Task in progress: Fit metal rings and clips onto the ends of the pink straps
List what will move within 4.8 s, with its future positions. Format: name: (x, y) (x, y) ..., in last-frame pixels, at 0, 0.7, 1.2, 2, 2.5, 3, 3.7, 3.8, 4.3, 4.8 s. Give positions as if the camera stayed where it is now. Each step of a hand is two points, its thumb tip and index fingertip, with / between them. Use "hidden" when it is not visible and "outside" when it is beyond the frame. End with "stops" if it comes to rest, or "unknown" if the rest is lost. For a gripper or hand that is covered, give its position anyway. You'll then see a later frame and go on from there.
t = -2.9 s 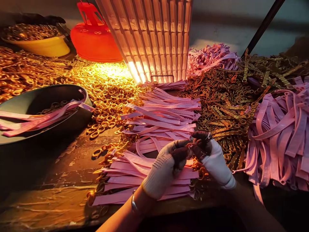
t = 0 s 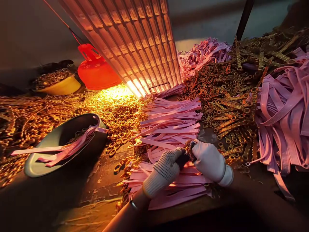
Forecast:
pink strap: (162, 144) (163, 146) (154, 162) (154, 162) (154, 162) (154, 162) (154, 162) (154, 162) (154, 162) hidden
pink strap: hidden hidden hidden hidden hidden hidden hidden hidden (166, 129) (157, 138)
brass clip: hidden hidden hidden (206, 107) (194, 141) (195, 144) (198, 156) (198, 157) (198, 135) (190, 143)
bunch of small metal rings: hidden hidden (166, 158) (176, 166) (185, 161) hidden hidden hidden hidden hidden
left hand: (187, 157)/(188, 160) (174, 157)/(177, 158) (169, 147)/(174, 153) (181, 149)/(189, 142) (186, 139)/(193, 147) (188, 148)/(188, 152) (198, 157)/(193, 163) (197, 155)/(193, 159) (183, 124)/(185, 119) (178, 140)/(179, 140)
right hand: (197, 153)/(191, 152) (199, 157)/(197, 156) (213, 100)/(217, 99) (211, 115)/(201, 110) (198, 141)/(188, 133) (192, 145)/(188, 140) (201, 160)/(203, 159) (200, 160)/(203, 162) (205, 144)/(200, 142) (197, 150)/(191, 146)

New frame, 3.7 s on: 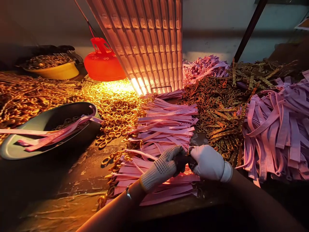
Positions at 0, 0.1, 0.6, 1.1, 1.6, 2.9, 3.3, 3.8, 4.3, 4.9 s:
pink strap: hidden hidden (160, 130) (151, 135) (152, 144) (153, 156) stops
brass clip: (189, 157) (189, 158) (191, 138) (184, 144) (179, 156) hidden hidden hidden hidden hidden
bunch of small metal rings: hidden hidden hidden hidden hidden (167, 157) (175, 155) (175, 164) hidden hidden
left hand: (189, 157)/(184, 162) (189, 155)/(184, 158) (179, 126)/(181, 122) (173, 139)/(174, 140) (177, 161)/(178, 164) (173, 149)/(177, 141) (180, 151)/(180, 134) (186, 150)/(187, 150) (182, 149)/(183, 148) (181, 146)/(183, 137)
right hand: (191, 161)/(193, 160) (190, 161)/(193, 163) (196, 147)/(192, 145) (189, 151)/(184, 147) (188, 159)/(183, 157) (215, 111)/(213, 111) (181, 147)/(177, 140) (185, 146)/(186, 137) (181, 148)/(181, 141) (182, 141)/(186, 139)

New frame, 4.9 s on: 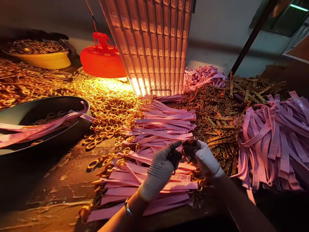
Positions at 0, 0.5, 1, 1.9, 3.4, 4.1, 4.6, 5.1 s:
pink strap: hidden hidden hidden hidden (157, 146) (153, 149) (162, 158) (146, 161)
brass clip: (186, 148) (182, 151) (185, 154) (197, 162) (181, 156) (184, 159) (193, 161) hidden
left hand: (180, 152)/(182, 142) (178, 151)/(178, 157) (181, 156)/(177, 162) (194, 159)/(192, 163) (178, 153)/(172, 163) (180, 160)/(181, 168) unknown
right hand: (182, 147)/(186, 145) (183, 154)/(180, 150) (187, 157)/(182, 151) (202, 168)/(202, 168) (185, 162)/(180, 160) (191, 165)/(187, 164) (198, 166)/(194, 164) (214, 119)/(213, 120)

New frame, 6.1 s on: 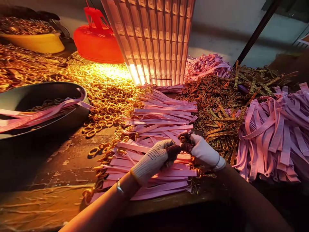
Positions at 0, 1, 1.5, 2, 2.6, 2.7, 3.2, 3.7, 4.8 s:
pink strap: hidden hidden (160, 124) (156, 128) (151, 133) (151, 133) (151, 135) (153, 136) (144, 151)
brass clip: (185, 142) (186, 146) (192, 140) (193, 141) (179, 145) (178, 147) (180, 149) (180, 154) hidden
left hand: (182, 146)/(176, 155) (183, 140)/(179, 147) (186, 124)/(183, 123) unknown
right hand: (178, 144)/(179, 143) (189, 154)/(186, 152) (196, 147)/(189, 140) (197, 152)/(188, 140) (185, 152)/(179, 148) (185, 154)/(180, 150) (188, 152)/(182, 151) (184, 159)/(184, 159) unknown

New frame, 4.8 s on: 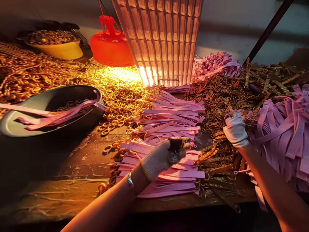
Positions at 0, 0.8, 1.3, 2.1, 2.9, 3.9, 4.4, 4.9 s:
pink strap: hidden hidden hidden (170, 126) (163, 137) (165, 139) (164, 142) (153, 149)
brass clip: hidden (194, 147) (187, 159) (201, 148) (183, 154) (189, 159) (206, 157) hidden
bunch of small metal rings: (177, 149) hidden hidden hidden hidden hidden hidden (166, 151)
left hand: (182, 140)/(189, 139) (191, 148)/(186, 153) (189, 153)/(183, 163) (199, 132)/(199, 132) (185, 154)/(180, 162) (186, 161)/(186, 168) unknown

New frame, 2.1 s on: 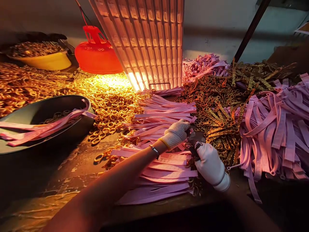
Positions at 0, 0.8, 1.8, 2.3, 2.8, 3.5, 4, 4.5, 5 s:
pink strap: (162, 129) (155, 141) (157, 142) (156, 146) (145, 154) stops
brass clip: (194, 148) (176, 156) (182, 160) (199, 156) hidden hidden hidden hidden hidden
brass clip: hidden hidden hidden hidden hidden (176, 150) (183, 146) (178, 151) (184, 160)
bunch of small metal rings: hidden hidden hidden hidden (156, 154) (165, 166) (170, 164) (167, 166) hidden
left hand: (190, 132)/(191, 132) (176, 155)/(172, 164) (178, 162)/(178, 170) unknown
right hand: (200, 157)/(192, 151) (180, 158)/(175, 154) (186, 164)/(186, 164) (205, 162)/(203, 160) (219, 104)/(220, 103) (182, 153)/(170, 150) (185, 147)/(182, 140) (178, 152)/(177, 143) (188, 169)/(178, 162)

